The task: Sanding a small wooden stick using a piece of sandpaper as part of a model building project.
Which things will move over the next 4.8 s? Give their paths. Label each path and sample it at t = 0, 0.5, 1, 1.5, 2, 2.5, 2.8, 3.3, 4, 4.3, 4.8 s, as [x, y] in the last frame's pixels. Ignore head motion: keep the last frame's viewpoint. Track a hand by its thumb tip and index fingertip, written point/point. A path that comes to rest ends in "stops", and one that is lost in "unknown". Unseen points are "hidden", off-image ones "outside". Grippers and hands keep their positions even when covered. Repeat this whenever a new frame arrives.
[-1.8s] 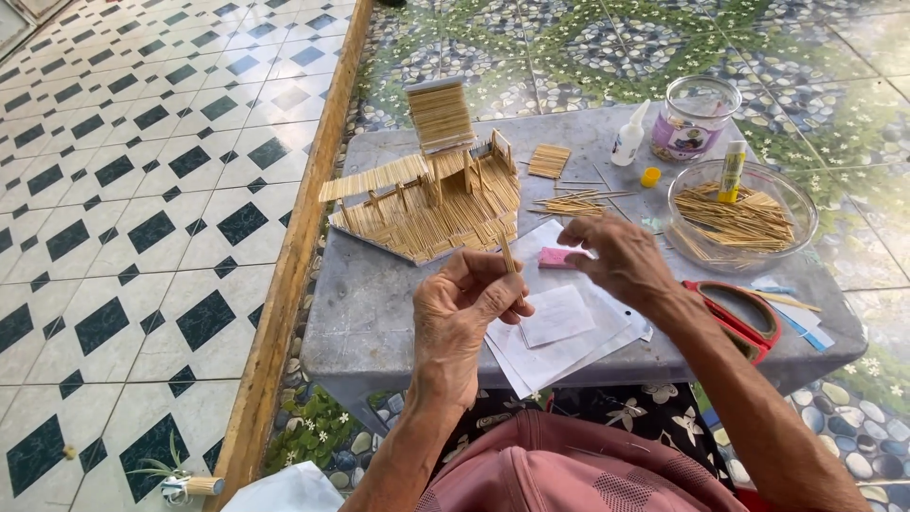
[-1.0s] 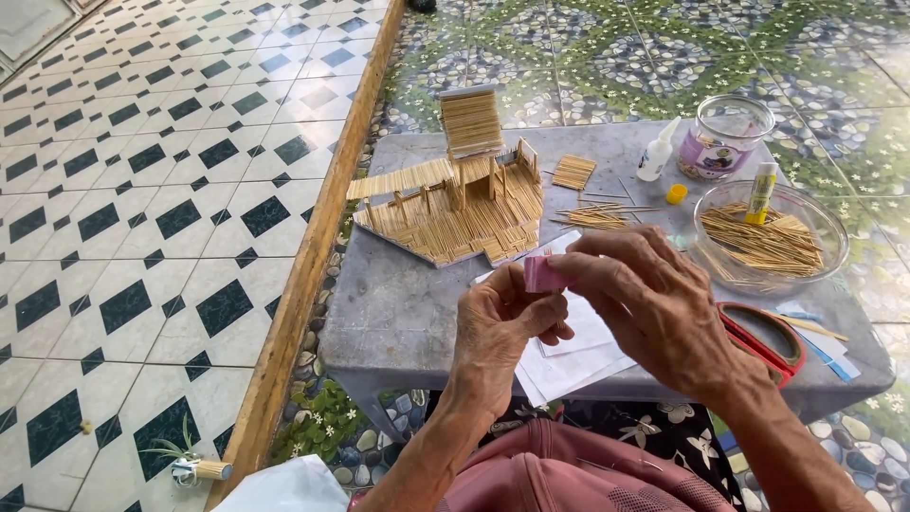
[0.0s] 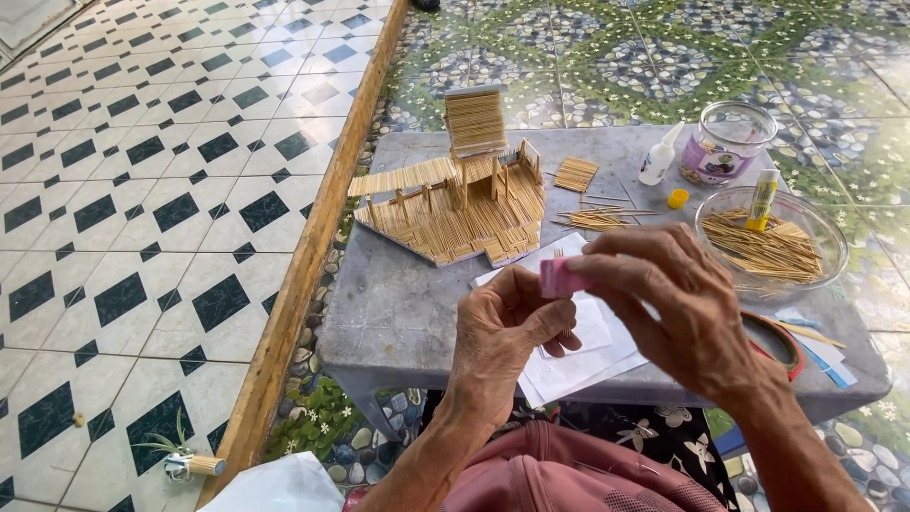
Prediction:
pink sandpaper block: [563, 277] [602, 246] [562, 279] [589, 258] [571, 266] [596, 251] [601, 243] [563, 275] [570, 267] [565, 273] [591, 247]
small bunch of thin wooden sticks: [559, 257] [559, 274] [555, 257] [554, 271] [559, 285] [561, 273] [560, 272] [564, 250] [561, 280] [562, 250] [554, 269]
right hand: [591, 283]/[579, 260] [620, 261]/[613, 234] [592, 286]/[577, 263] [610, 271]/[603, 244] [593, 278]/[585, 258] [613, 266]/[612, 238] [614, 259]/[610, 232] [592, 285]/[577, 261] [594, 279]/[584, 256] [593, 278]/[578, 256] [608, 258]/[595, 236]

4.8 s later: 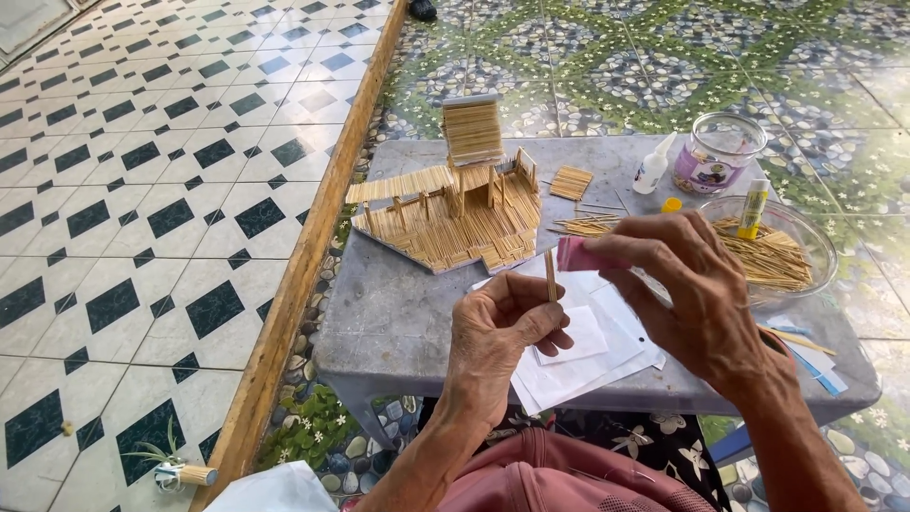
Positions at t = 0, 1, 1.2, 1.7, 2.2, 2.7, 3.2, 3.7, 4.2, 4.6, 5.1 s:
pink sandpaper block: [587, 255] [590, 248] [570, 267] [575, 312] [575, 312] [575, 312] [575, 312] [575, 312] [569, 296] [573, 273] [571, 289]
small bunch of thin wooden sticks: [550, 276] [556, 276] [558, 287] [554, 273] [575, 296] [548, 277] [537, 276] [527, 268] [528, 266] [542, 273] [563, 263]
left hand: [566, 309]/[560, 295] [565, 311]/[564, 302] [572, 313]/[567, 304] [561, 301]/[560, 299] [570, 317]/[575, 319] [560, 295]/[546, 286] [550, 289]/[547, 290] [544, 282]/[546, 288] [548, 291]/[546, 285] [561, 305]/[551, 299] [576, 311]/[567, 309]
right hand: [604, 265]/[591, 243] [602, 265]/[596, 236] [584, 282]/[583, 257] [572, 306]/[570, 288] [591, 280]/[569, 277] [561, 293]/[556, 304] [548, 321]/[548, 322] [570, 294]/[568, 279] [572, 305]/[563, 286] [587, 289]/[587, 249] [584, 298]/[577, 267]

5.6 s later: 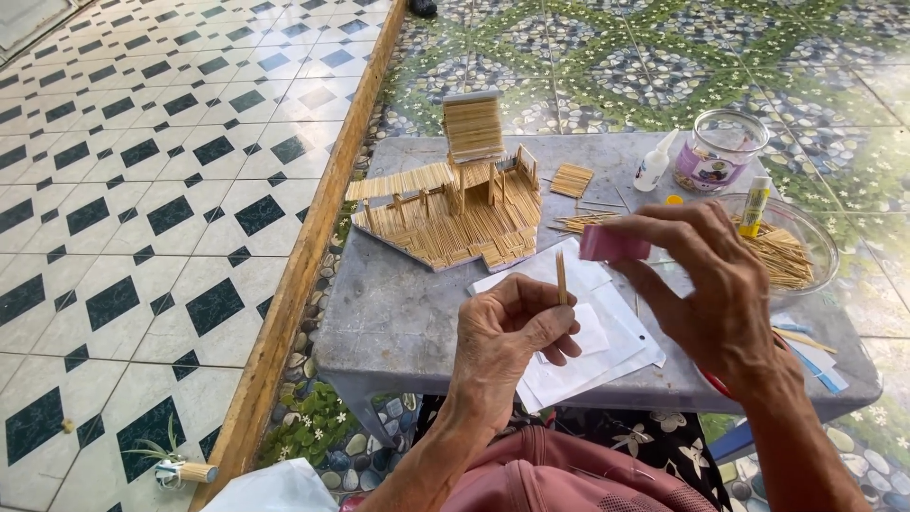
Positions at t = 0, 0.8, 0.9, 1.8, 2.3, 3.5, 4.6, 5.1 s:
pink sandpaper block: [611, 243] [583, 280] [572, 277] [582, 281] [593, 262] [605, 263] [604, 260] [588, 269]
small bunch of thin wooden sticks: [562, 277] [559, 265] [563, 256] [563, 266] [560, 276] [556, 270] [560, 272] [569, 262]
right hand: [616, 260]/[618, 226] [596, 295]/[591, 260] [589, 290]/[579, 261] [593, 293]/[589, 261] [604, 271]/[592, 251] [615, 276]/[609, 244] [609, 278]/[608, 243] [594, 284]/[592, 250]

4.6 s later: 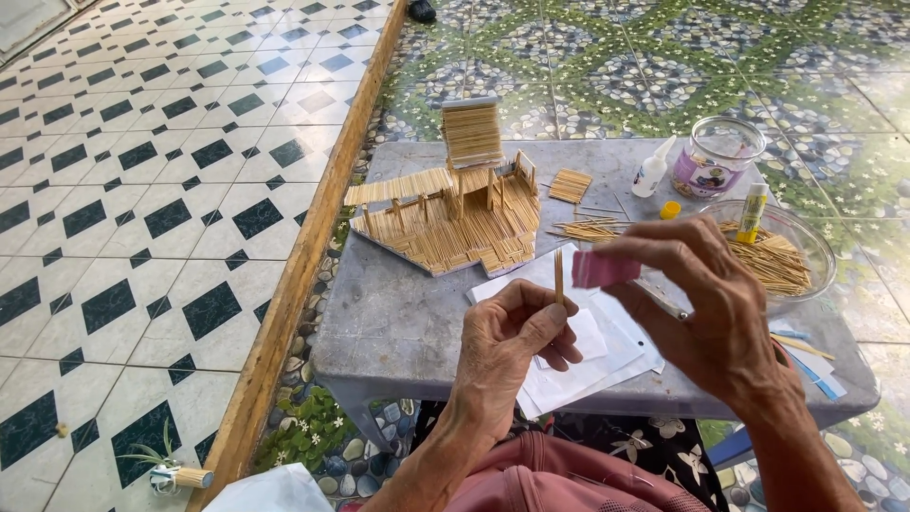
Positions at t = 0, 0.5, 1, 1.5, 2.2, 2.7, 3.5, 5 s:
pink sandpaper block: [604, 267] [586, 278] [603, 261] [571, 290] [578, 282] [603, 263] [572, 290] [599, 260]
small bunch of thin wooden sticks: [559, 277] [568, 268] [561, 280] [561, 263] [568, 261] [558, 277] [562, 263] [556, 278]
right hand: [608, 283]/[607, 249] [593, 290]/[591, 256] [610, 271]/[602, 242] [583, 296]/[572, 270] [591, 292]/[582, 264] [606, 277]/[599, 243] [582, 297]/[575, 271] [600, 274]/[594, 242]

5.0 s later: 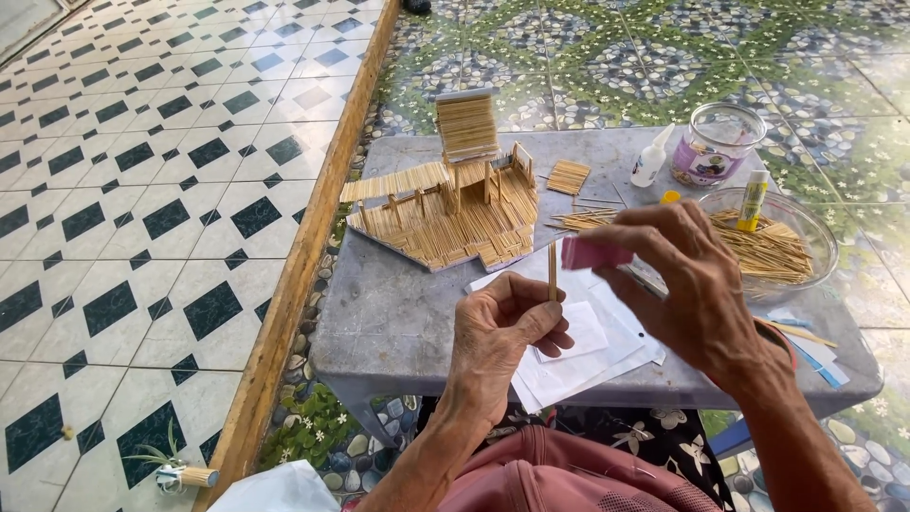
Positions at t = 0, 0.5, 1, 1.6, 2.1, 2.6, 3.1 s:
pink sandpaper block: [594, 252] [575, 289] [566, 289] stops
small bunch of thin wooden sticks: [552, 272] [553, 265] [573, 277] [584, 273] hidden hidden hidden
left hand: [562, 307]/[560, 301] [553, 296]/[553, 294] [569, 307]/[564, 307] [578, 304]/[574, 308] [554, 327]/[552, 327] [509, 281]/[511, 275] [499, 282]/[506, 281]
right hand: [596, 267]/[589, 234] [568, 302]/[564, 280] [579, 302]/[558, 269] [573, 290]/[584, 292] [583, 312]/[580, 313] [602, 223]/[607, 222] [606, 227]/[611, 224]

